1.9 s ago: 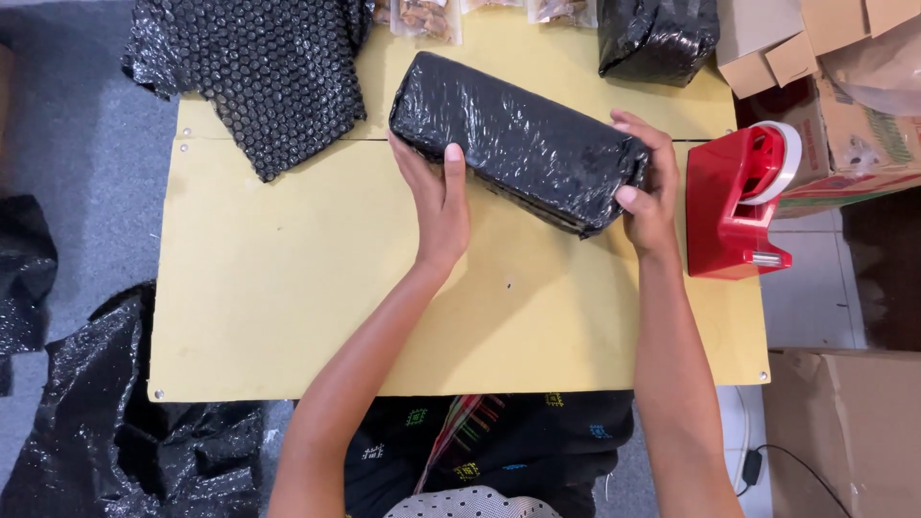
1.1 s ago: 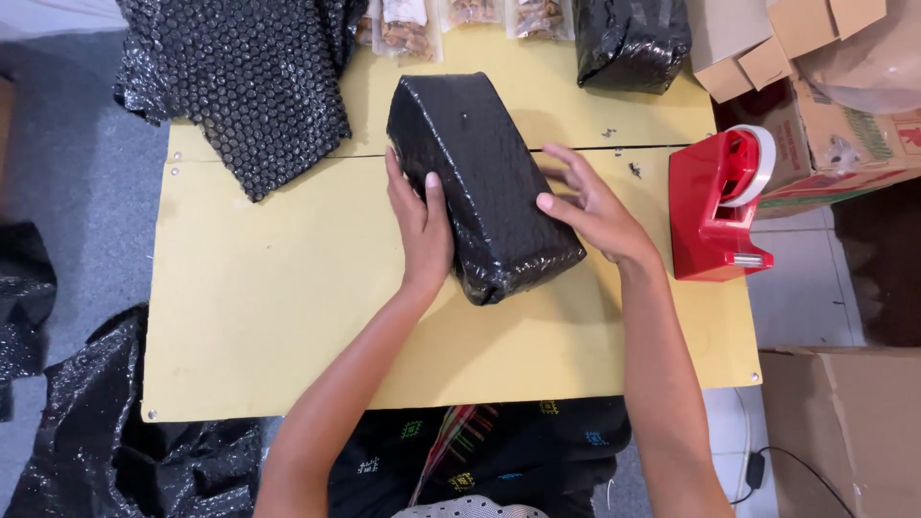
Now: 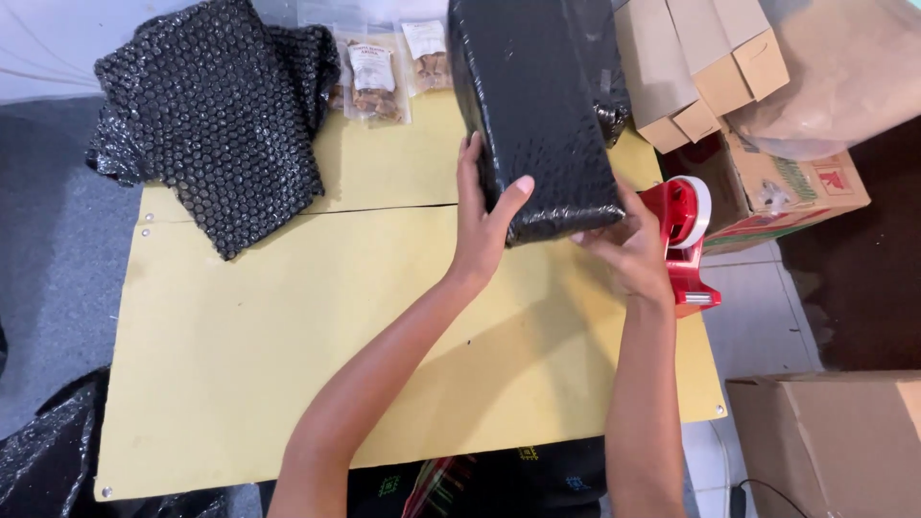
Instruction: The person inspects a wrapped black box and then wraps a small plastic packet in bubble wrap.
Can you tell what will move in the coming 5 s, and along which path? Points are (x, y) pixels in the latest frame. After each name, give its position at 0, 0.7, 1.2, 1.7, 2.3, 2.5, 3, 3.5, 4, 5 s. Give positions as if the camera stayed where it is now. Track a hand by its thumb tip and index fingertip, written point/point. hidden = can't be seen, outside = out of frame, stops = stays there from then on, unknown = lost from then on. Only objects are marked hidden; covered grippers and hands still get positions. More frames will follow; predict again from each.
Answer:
black plastic-wrapped box: (535, 115) (608, 41) (622, 47) (622, 59) stops
large black bubble wrap sheet: (58, 460) (58, 460) (58, 460) (58, 460) (58, 460) (58, 460) (58, 460) outside outside (419, 218)
left hand: (529, 178)/(477, 131) (597, 43)/(559, 24) (603, 39)/(570, 22) (486, 178)/(481, 147) (219, 431)/(216, 405) (110, 477)/(101, 462) (193, 467)/(128, 463) (58, 516)/(21, 517) (188, 487)/(206, 398) (482, 336)/(482, 300)
right hand: (567, 235)/(599, 170) (628, 100)/(675, 47) (639, 105)/(677, 52) (487, 167)/(505, 128) (236, 405)/(218, 391) (222, 419)/(208, 410) (231, 413)/(225, 408) (230, 417)/(225, 417) (308, 335)/(294, 312) (609, 213)/(640, 207)

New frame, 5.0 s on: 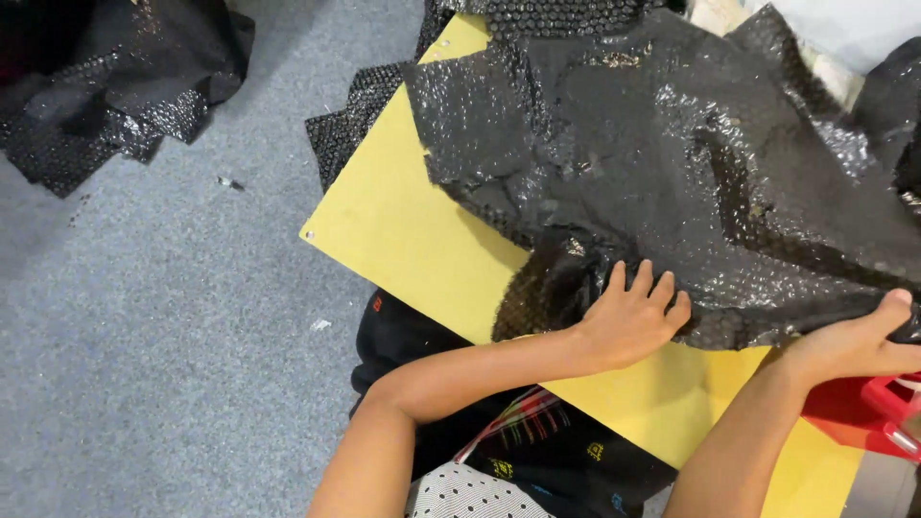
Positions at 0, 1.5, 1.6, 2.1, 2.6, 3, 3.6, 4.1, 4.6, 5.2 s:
large black bubble wrap sheet: (662, 187) (607, 261) (613, 270) (613, 268) (633, 208) (627, 181) (624, 165) (617, 204) (606, 194) (578, 190)
left hand: (655, 323)/(684, 294) (540, 326)/(565, 258) (544, 335)/(578, 259) (531, 280)/(553, 226) (458, 305)/(546, 201) (464, 210)/(461, 212) (418, 135)/(444, 146) (463, 203)/(452, 160) (481, 183)/(477, 154) (422, 44)/(431, 37)
right hand: (897, 299)/outside (649, 327)/(675, 275) (662, 339)/(683, 293) (624, 452)/(620, 402) (716, 285)/(700, 266) (734, 266)/(795, 198) (775, 271)/(835, 237) (785, 305)/(805, 273) (753, 281)/(778, 258) (593, 238)/(599, 211)

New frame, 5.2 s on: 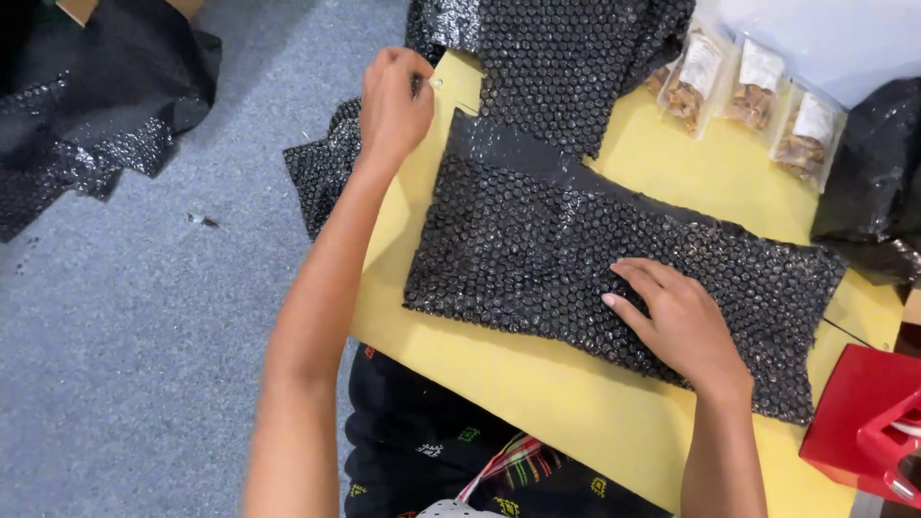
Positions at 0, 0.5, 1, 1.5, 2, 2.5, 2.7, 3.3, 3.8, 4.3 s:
large black bubble wrap sheet: (604, 266) (604, 266) (604, 266) (604, 266) (617, 285) (585, 296) (567, 292) (526, 153) (530, 110) (526, 101)
small rectangular black bubble wrap sheet: hidden hidden (458, 133) (745, 247) (825, 444) (709, 447) (703, 448) (704, 340) (648, 309) (651, 315)
left hand: (421, 87)/(430, 79) (418, 72)/(438, 73) (624, 178)/(654, 166) (712, 410)/(759, 369) (627, 336)/(631, 289) (548, 305)/(523, 221) (523, 299)/(492, 250) (492, 124)/(458, 146) (574, 75)/(574, 23) (584, 65)/(548, 8)
right hand: (608, 298)/(611, 265) (612, 283)/(611, 257) (639, 288)/(682, 223) (814, 310)/(834, 300) outside (727, 337)/(736, 316) (721, 335)/(726, 319) (778, 226)/(835, 194) (680, 222)/(693, 199) (702, 238)/(709, 230)

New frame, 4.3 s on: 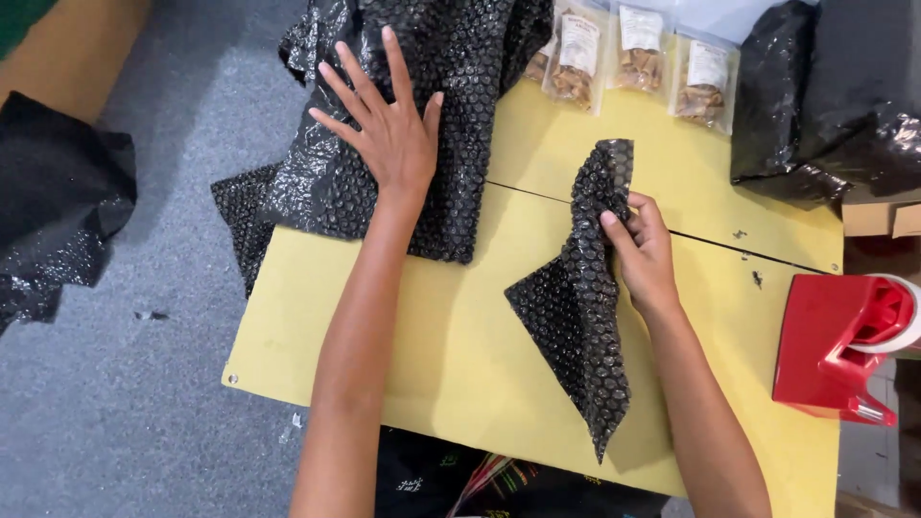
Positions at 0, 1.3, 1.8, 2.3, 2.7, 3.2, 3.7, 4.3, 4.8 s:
small rectangular black bubble wrap sheet: (583, 302) (669, 250) (633, 284) (651, 233) (626, 258) (610, 270) (624, 307) (614, 298) (614, 298)
left hand: (446, 80)/(387, 38) (678, 417)/(694, 363) (639, 329)/(641, 265) (625, 294)/(657, 277) (607, 265)/(636, 239) (570, 234)/(589, 213) (646, 309)/(648, 227) (632, 332)/(636, 259) (632, 338)/(634, 262)
right hand: (608, 215)/(614, 205) (795, 251)/(779, 233) (707, 274)/(710, 267) (679, 354)/(664, 300) (692, 318)/(749, 268) (717, 271)/(763, 244) (718, 266)/(739, 246) (621, 312)/(651, 248) (641, 310)/(668, 254)

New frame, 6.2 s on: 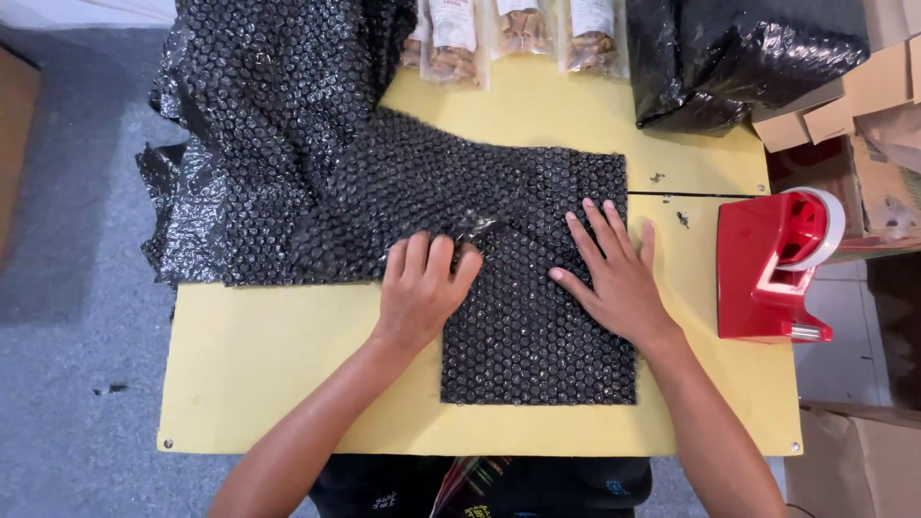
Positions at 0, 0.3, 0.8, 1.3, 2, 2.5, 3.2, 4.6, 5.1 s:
small rectangular black bubble wrap sheet: (538, 281) (538, 281) (538, 281) (538, 281) (538, 281) (538, 281) (538, 281) (570, 282) (547, 260)
black bubble wrap offcut: (410, 194) (351, 236) (337, 248) (356, 311) (345, 301) (336, 293) (340, 286) (323, 306) (323, 306)
left hand: (454, 247)/(459, 251) (375, 274)/(384, 267) (381, 315)/(358, 292) (335, 231)/(326, 232) (307, 208)/(290, 175) (364, 253)/(333, 221) (383, 277)/(336, 219) (507, 198)/(487, 164) (578, 82)/(559, 48)
right hand: (553, 272)/(566, 218) (550, 271)/(564, 219) (434, 293)/(429, 259) (420, 316)/(367, 321) (386, 322)/(355, 314) (433, 327)/(404, 281) (529, 303)/(509, 251) (558, 228)/(557, 190) (595, 66)/(622, 29)

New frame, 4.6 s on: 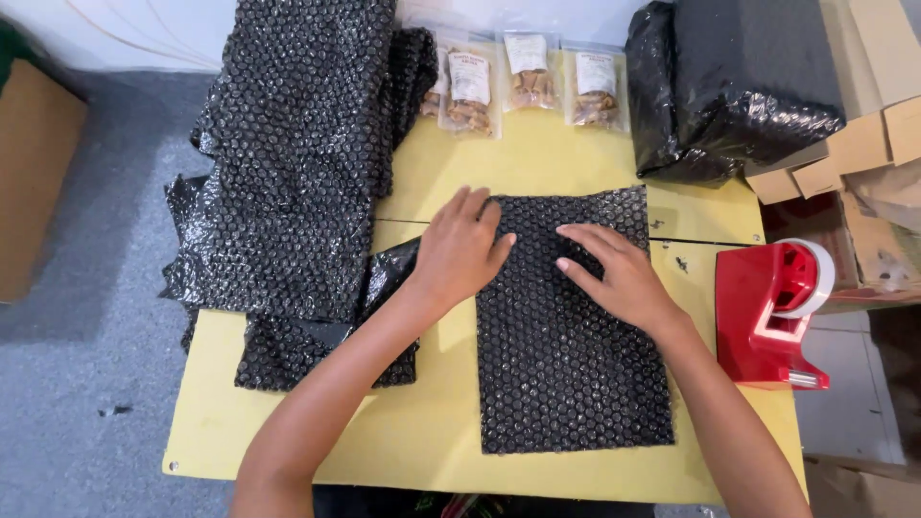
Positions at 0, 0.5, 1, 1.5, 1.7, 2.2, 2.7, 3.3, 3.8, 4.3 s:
small rectangular black bubble wrap sheet: (571, 319) (550, 298) stops
small clear labelled packet: (594, 86) (594, 86) (592, 85) (586, 129) (578, 214) (547, 307) stops
left hand: (513, 238)/(496, 207) (581, 136)/(564, 104) (581, 147)/(568, 115) (550, 329)/(513, 261) (543, 328)/(521, 252) (460, 270)/(470, 259) (468, 277)/(429, 236) (524, 336)/(511, 262) (517, 388)/(513, 270) (519, 388)/(518, 275)
right hand: (561, 267)/(560, 232) (596, 122)/(621, 91) (606, 120)/(611, 105) (651, 181)/(644, 172) (639, 255)/(639, 245) (606, 298)/(605, 282) (599, 302)/(595, 282) (589, 323)/(589, 288) (587, 350)/(588, 286) (573, 352)/(565, 302)

